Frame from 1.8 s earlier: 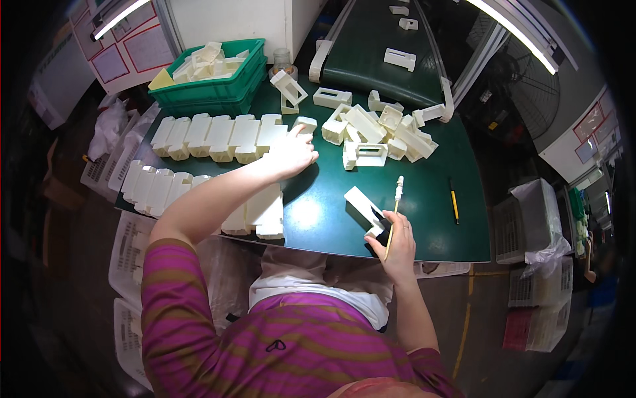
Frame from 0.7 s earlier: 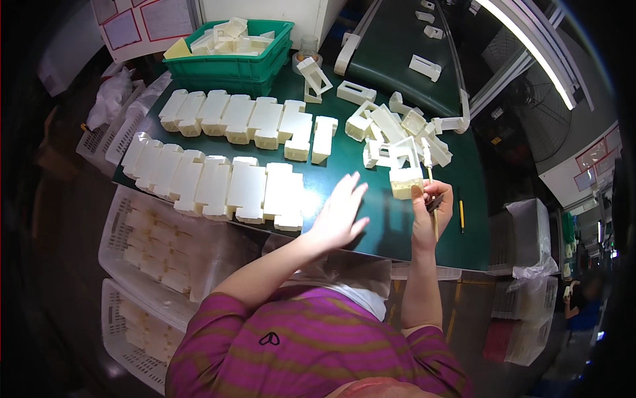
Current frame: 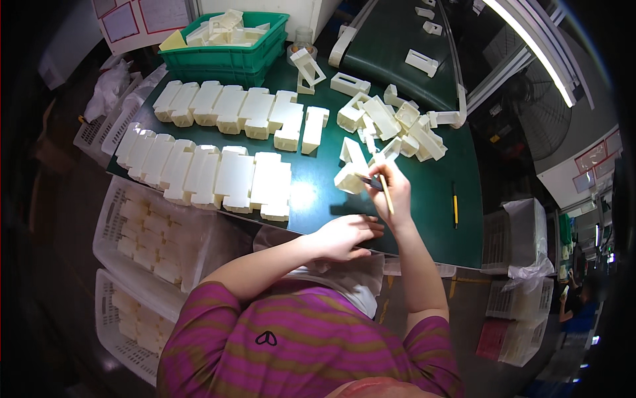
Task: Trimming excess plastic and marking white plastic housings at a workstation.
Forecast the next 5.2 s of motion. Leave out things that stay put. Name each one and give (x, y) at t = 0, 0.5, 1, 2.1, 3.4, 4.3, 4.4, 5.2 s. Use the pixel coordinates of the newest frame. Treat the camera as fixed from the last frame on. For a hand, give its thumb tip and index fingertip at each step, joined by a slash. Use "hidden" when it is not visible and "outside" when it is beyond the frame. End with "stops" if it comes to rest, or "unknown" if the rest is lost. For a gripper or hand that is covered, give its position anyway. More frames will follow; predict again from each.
wooden stick with white swab tip: (382, 179) (336, 145) (420, 64) (420, 228) (418, 232) (414, 226) stops
black trimming knife: (372, 183) (324, 158) (408, 69) (412, 222) (403, 220) (416, 234) (419, 234) (421, 225)
white plastic housing: (353, 167) (322, 136) stops
white plastic housing: (421, 63) (421, 63) (416, 58) (362, 211) (361, 218) (359, 216) (360, 217) (363, 230)
left hand: (369, 255)/(382, 232) (364, 263)/(375, 253) (366, 246)/(376, 242) (357, 188)/(376, 198) (362, 201)/(372, 203) (357, 203)/(366, 202) (357, 203)/(367, 203) (368, 226)/(379, 218)
right hand: (369, 180)/(374, 176) (333, 159)/(333, 146) (409, 74)/(410, 66) (403, 227)/(419, 206) (405, 229)/(406, 214) (431, 217)/(411, 224) (434, 217)/(414, 224) (432, 210)/(419, 223)

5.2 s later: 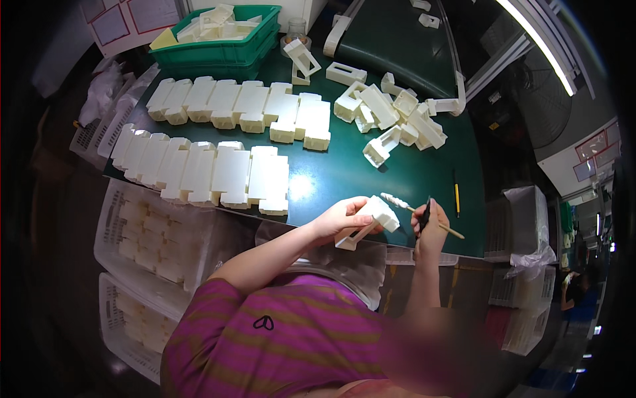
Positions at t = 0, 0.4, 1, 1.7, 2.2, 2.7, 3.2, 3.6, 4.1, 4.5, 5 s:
wooden stick with white swab tip: (421, 215) (419, 222) (415, 180) (429, 224) (413, 227) (414, 289) (409, 296) (413, 306) (423, 309) (397, 282) (394, 280)
black trimming knife: (424, 216) (426, 232) (411, 180) (425, 226) (402, 212) (406, 273) (405, 287) (410, 310) (418, 301) (397, 290) (391, 286)
white plastic housing: (366, 222) (326, 181) (301, 183) stops
white plastic housing: (383, 145) (383, 145) (383, 145) (369, 210) (369, 210) (387, 274) (392, 287) (386, 271) (404, 261) (369, 155) (367, 137)
left hand: (371, 218)/(381, 209) (349, 219)/(354, 183) (356, 263)/(371, 237) (365, 186)/(381, 197) (360, 190)/(379, 199) (385, 268)/(392, 262) (385, 288)/(393, 275) (376, 285)/(383, 252) (380, 284)/(401, 238) (378, 146)/(369, 119) (350, 100)/(341, 88)
right hand: (435, 200)/(423, 213) (437, 212)/(422, 223) (399, 175)/(408, 169) (421, 217)/(419, 206) (406, 225)/(407, 208) (407, 287)/(412, 273) (408, 291)/(408, 282) (426, 296)/(405, 308) (431, 286)/(412, 297) (412, 274)/(394, 289) (403, 269)/(386, 284)

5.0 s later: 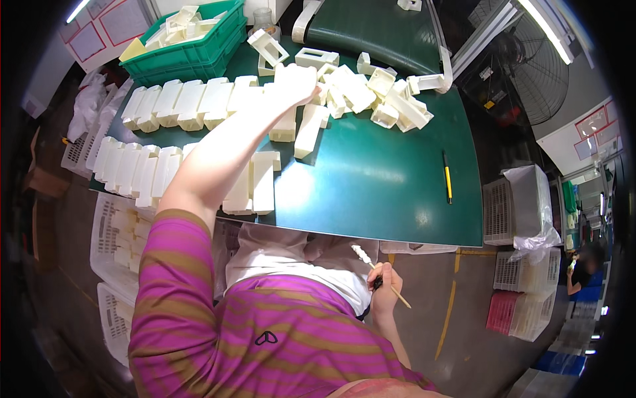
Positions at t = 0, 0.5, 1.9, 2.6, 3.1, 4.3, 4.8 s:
wooden stick with white swab tip: (381, 276) (377, 272) (422, 259) (410, 285) (381, 291) (381, 290) (378, 300)
black trimming knife: (378, 283) (370, 275) (405, 282) (411, 292) (374, 281) (373, 278) (373, 311)
white plastic housing: hidden hidden (377, 201) (345, 265) (343, 280) stops
left hand: (320, 87)/(310, 75) (344, 105)/(346, 75) (375, 198)/(365, 171) (337, 243)/(353, 253) (346, 273)/(343, 270) (347, 282)/(343, 270) (344, 277)/(340, 267)
right hand: (390, 264)/(372, 280) (381, 257)/(366, 274) (414, 278)/(408, 259) (397, 283)/(399, 281) (374, 288)/(377, 275) (374, 286)/(378, 274) (389, 297)/(366, 307)

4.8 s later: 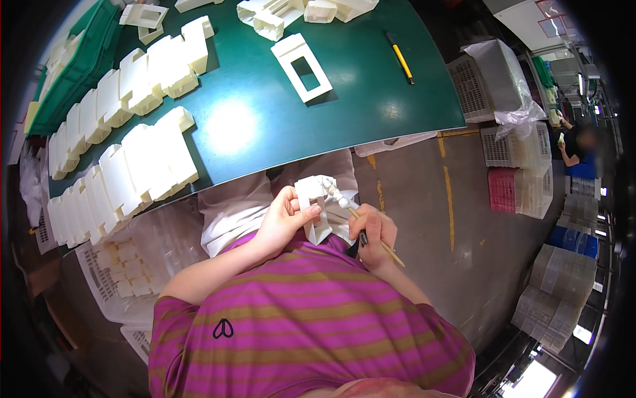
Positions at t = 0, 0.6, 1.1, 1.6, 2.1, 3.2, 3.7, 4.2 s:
wooden stick with white swab tip: (364, 223) (378, 207) (377, 199) (376, 211) (384, 193) (370, 194) (361, 190) (340, 70)
black trimming knife: (363, 237) (382, 216) (401, 208) (368, 213) (397, 206) (379, 204) (371, 203) (330, 63)
white plastic housing: (316, 207) (329, 207) (327, 196) (318, 207) (282, 160) (233, 133) (210, 141) (205, 141)
left hand: (317, 207)/(311, 196) (323, 222)/(320, 201) (315, 208)/(313, 194) (313, 223)/(308, 197) (255, 149)/(273, 150) (233, 151)/(246, 125) (227, 178)/(226, 150) (307, 166)/(278, 116)
right hand: (375, 216)/(355, 234) (393, 193)/(375, 215) (403, 186)/(392, 220) (375, 191)/(368, 214) (412, 183)/(391, 207) (386, 178)/(369, 204) (384, 174)/(362, 201) (317, 76)/(337, 58)

